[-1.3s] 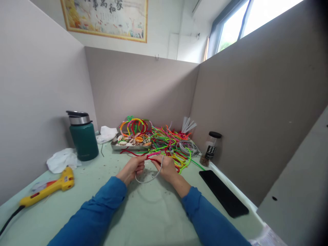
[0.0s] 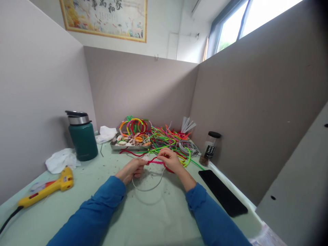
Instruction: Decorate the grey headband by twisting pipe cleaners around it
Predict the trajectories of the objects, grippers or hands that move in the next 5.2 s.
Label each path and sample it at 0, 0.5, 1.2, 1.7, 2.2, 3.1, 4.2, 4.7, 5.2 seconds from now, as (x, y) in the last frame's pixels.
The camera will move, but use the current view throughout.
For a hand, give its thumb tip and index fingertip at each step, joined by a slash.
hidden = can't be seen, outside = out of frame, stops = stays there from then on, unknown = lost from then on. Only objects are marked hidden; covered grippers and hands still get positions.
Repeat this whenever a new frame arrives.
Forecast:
grey headband with pink-wrapped end: (137, 189) (137, 200) (140, 195) (139, 195) (140, 196) (138, 196) (140, 193) stops
red pipe cleaner: (159, 157) (157, 158) (155, 163) (152, 163) (154, 162) (156, 164) (153, 161) stops
left hand: (149, 162)/(146, 164) (156, 167)/(153, 171) (153, 162)/(149, 166) (154, 162)/(149, 166) (155, 165)/(153, 168) (154, 164)/(152, 168) (154, 163)/(152, 163) stops
right hand: (158, 157)/(159, 158) (158, 156)/(159, 157) (153, 165)/(153, 165) (152, 164)/(152, 165) (154, 162)/(153, 165) (155, 162)/(155, 164) (156, 158)/(154, 160) (153, 162)/(153, 163) (153, 163)/(153, 164)

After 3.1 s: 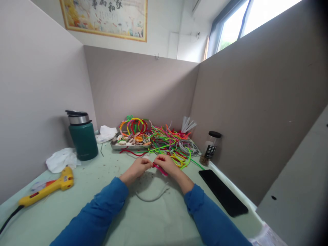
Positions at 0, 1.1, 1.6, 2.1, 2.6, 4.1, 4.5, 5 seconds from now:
red pipe cleaner: (156, 164) (153, 160) (153, 160) (153, 162) (152, 163) (151, 171) (152, 168) (152, 168)

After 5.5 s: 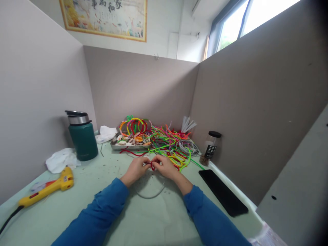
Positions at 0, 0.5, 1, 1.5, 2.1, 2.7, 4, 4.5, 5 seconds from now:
red pipe cleaner: (153, 168) (154, 168) (155, 167) (154, 161) (157, 156) (159, 154) (155, 163) (152, 169) (153, 168)
right hand: (154, 163)/(152, 164) (155, 161)/(152, 162) (157, 154)/(155, 159) (151, 165)/(153, 164) (157, 154)/(158, 159) (159, 152)/(160, 156) (156, 158)/(157, 163) (152, 163)/(150, 164) (154, 163)/(152, 163)

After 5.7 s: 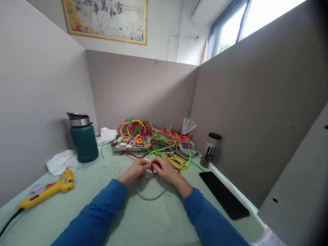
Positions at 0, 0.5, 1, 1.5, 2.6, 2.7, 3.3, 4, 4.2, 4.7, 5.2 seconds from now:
red pipe cleaner: (154, 172) (154, 172) (156, 174) (156, 173) (158, 165) (158, 164) (155, 167) (158, 159) (154, 163) (152, 169) (154, 168)
left hand: (154, 165)/(151, 169) (154, 163)/(150, 169) (154, 167)/(152, 169) (151, 167)/(152, 165) (148, 163)/(150, 164) (149, 164)/(150, 166) (145, 164)/(147, 164) (155, 166)/(152, 170) (152, 160)/(149, 164) stops
right hand: (154, 165)/(152, 165) (155, 166)/(153, 166) (155, 165)/(153, 166) (156, 165)/(153, 165) (152, 165)/(154, 166) (152, 163)/(155, 168) (149, 170)/(151, 172) (158, 158)/(159, 162) (155, 163)/(156, 168) (153, 168)/(154, 173) (157, 158)/(157, 164)

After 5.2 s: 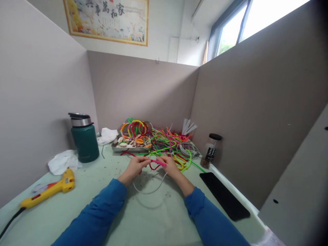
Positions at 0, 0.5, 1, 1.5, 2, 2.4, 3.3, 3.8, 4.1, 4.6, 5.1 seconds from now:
grey headband with pink-wrapped end: (138, 191) (138, 182) (139, 181) (138, 181) (139, 192) (141, 196) stops
red pipe cleaner: (154, 169) (153, 167) (156, 159) (155, 161) (155, 171) (154, 174) (154, 174) (155, 174) (157, 173) (161, 178) (162, 178)
left hand: (152, 160)/(151, 164) (148, 155)/(147, 159) (146, 154)/(145, 158) (146, 155)/(145, 159) (151, 163)/(149, 168) (152, 165)/(151, 171) (153, 164)/(151, 169) (151, 169)/(151, 169) (151, 167)/(152, 167) (151, 165)/(150, 169) (153, 162)/(148, 168)
right hand: (157, 158)/(157, 165) (154, 166)/(153, 169) (161, 159)/(159, 162) (160, 158)/(159, 163) (156, 162)/(153, 163) (155, 167)/(154, 167) stops

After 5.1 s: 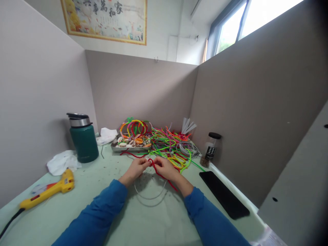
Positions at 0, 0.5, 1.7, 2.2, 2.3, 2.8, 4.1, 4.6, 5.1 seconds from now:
red pipe cleaner: (162, 177) (162, 177) (156, 152) (157, 151) (156, 151) (156, 153) (153, 169) (155, 170) (160, 182)
left hand: (153, 161)/(147, 168) (152, 160)/(149, 168) (150, 159)/(148, 163) (150, 163)/(154, 162) (150, 163)/(154, 162) (152, 164)/(152, 165) stops

